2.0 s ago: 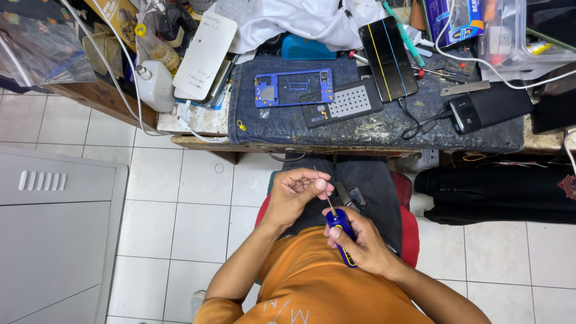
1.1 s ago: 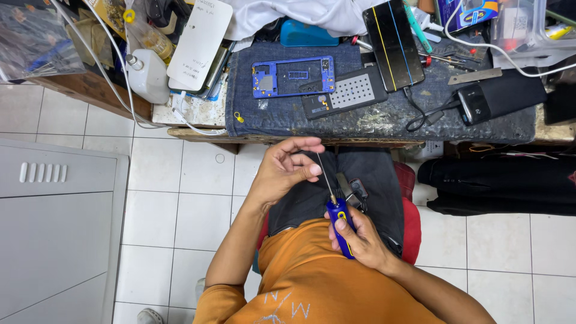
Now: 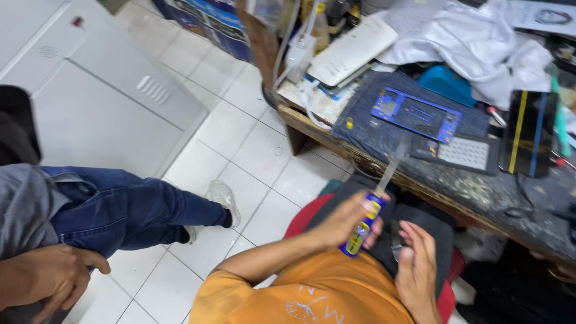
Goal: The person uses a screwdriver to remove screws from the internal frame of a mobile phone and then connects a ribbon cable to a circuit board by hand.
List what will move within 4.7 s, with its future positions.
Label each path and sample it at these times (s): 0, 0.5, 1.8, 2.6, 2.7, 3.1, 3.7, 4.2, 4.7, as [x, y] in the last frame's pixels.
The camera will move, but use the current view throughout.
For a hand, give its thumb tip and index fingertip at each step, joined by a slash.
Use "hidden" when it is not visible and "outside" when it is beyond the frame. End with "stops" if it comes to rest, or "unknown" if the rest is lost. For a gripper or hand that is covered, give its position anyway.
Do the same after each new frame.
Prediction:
blue electric screwdriver tool: [364, 221] [349, 187] [210, 228] [438, 249] [418, 248] [383, 246] [383, 254] [421, 262] [468, 267]
left hand: [372, 204]/[386, 197] [341, 175]/[354, 161] [204, 195]/[234, 169] [404, 218]/[412, 219] [399, 224]/[400, 206] [398, 230]/[392, 211] [399, 229]/[394, 210] [399, 221]/[398, 204] [401, 223]/[401, 210]
right hand: [406, 245]/[403, 224] [389, 233]/[391, 228] [402, 231]/[406, 227] [406, 256]/[409, 240] [390, 254]/[395, 244] [362, 255]/[373, 261] [369, 257]/[375, 260] [409, 249]/[398, 246] [439, 252]/[424, 238]

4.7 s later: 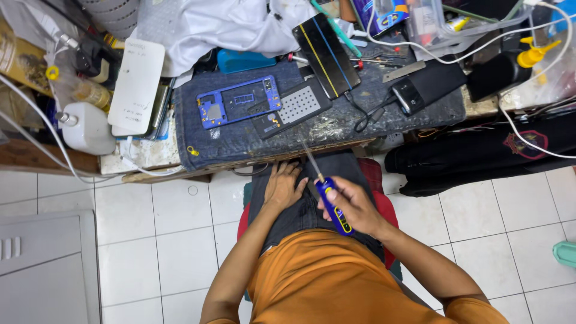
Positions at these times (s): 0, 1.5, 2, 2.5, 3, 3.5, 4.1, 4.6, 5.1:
blue electric screwdriver tool: [333, 203] outside outside outside hidden hidden hidden hidden hidden
opened phone with rubber bands: [326, 56] [326, 56] [329, 51] [297, 126] [288, 183] [282, 189] [286, 193] stops
short black charging cable: [360, 126] [360, 126] [360, 126] [365, 133] [369, 140] [366, 149] [365, 151] [363, 152] [369, 150]
left hand: [306, 179]/[299, 168] [305, 179]/[299, 168] [305, 179]/[300, 168] [288, 161]/[256, 130] [269, 194]/[271, 185] [270, 199]/[267, 192] [280, 206]/[275, 199] [280, 208]/[270, 200] [276, 206]/[270, 201]
right hand: [329, 190]/[317, 186] [318, 42]/[336, 19] [331, 50]/[340, 46] [321, 139]/[327, 128] [306, 191]/[308, 175] [310, 191]/[310, 181] [321, 190]/[316, 179] [331, 184]/[322, 184] [331, 190]/[322, 182]

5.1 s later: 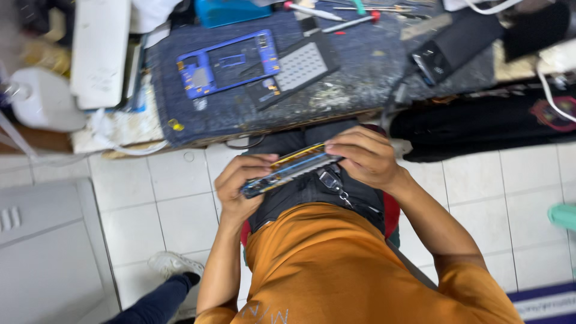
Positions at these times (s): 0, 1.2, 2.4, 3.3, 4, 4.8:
opened phone with rubber bands: [290, 169] [271, 167] [295, 192] [302, 203] [304, 198] [305, 198]
left hand: [276, 174]/[269, 169] [227, 164]/[269, 119] [263, 174]/[313, 168] [271, 179]/[325, 192] [291, 192]/[310, 177] [295, 195]/[303, 179]
right hand: [338, 155]/[329, 148] [305, 212]/[295, 185] [315, 170]/[315, 141] [305, 176]/[302, 163] [308, 167]/[302, 156] [304, 190]/[298, 155]

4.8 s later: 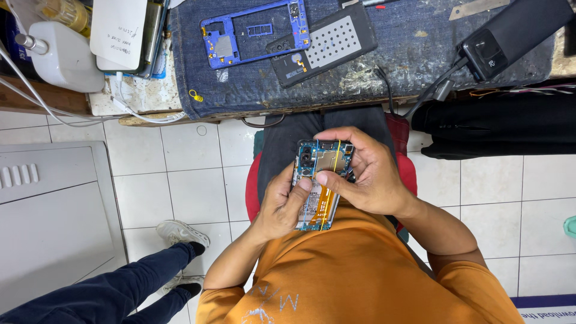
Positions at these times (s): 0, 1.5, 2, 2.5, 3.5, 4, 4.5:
opened phone with rubber bands: [320, 184] [288, 156] [275, 146] [261, 140] [253, 141] [253, 90] [324, 46]
left hand: [309, 180]/[319, 164] [291, 179]/[322, 153] [279, 168]/[307, 141] [267, 159]/[294, 133] [262, 159]/[288, 133] [247, 90]/[290, 65] [323, 24]/[361, 19]

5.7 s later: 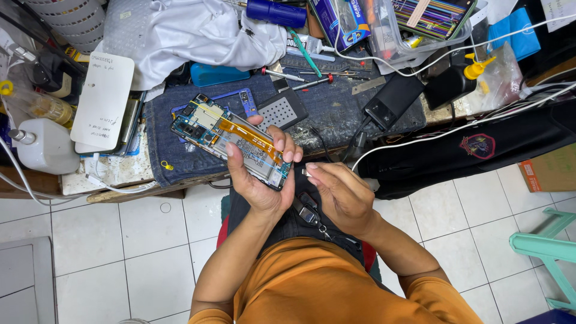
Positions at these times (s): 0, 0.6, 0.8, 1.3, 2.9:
opened phone with rubber bands: [234, 141] [236, 147] [237, 149] [251, 152] [328, 84]
white charging cable: [432, 138] [420, 144] [424, 141] [439, 144] [427, 153]
left hand: [223, 147]/[258, 119] [228, 150]/[259, 122] [229, 155]/[259, 124] [262, 151]/[267, 131] [262, 128]/[227, 110]
right hand: [308, 177]/[310, 167] [299, 185]/[303, 174] [299, 185]/[303, 174] [309, 184]/[305, 159] unknown

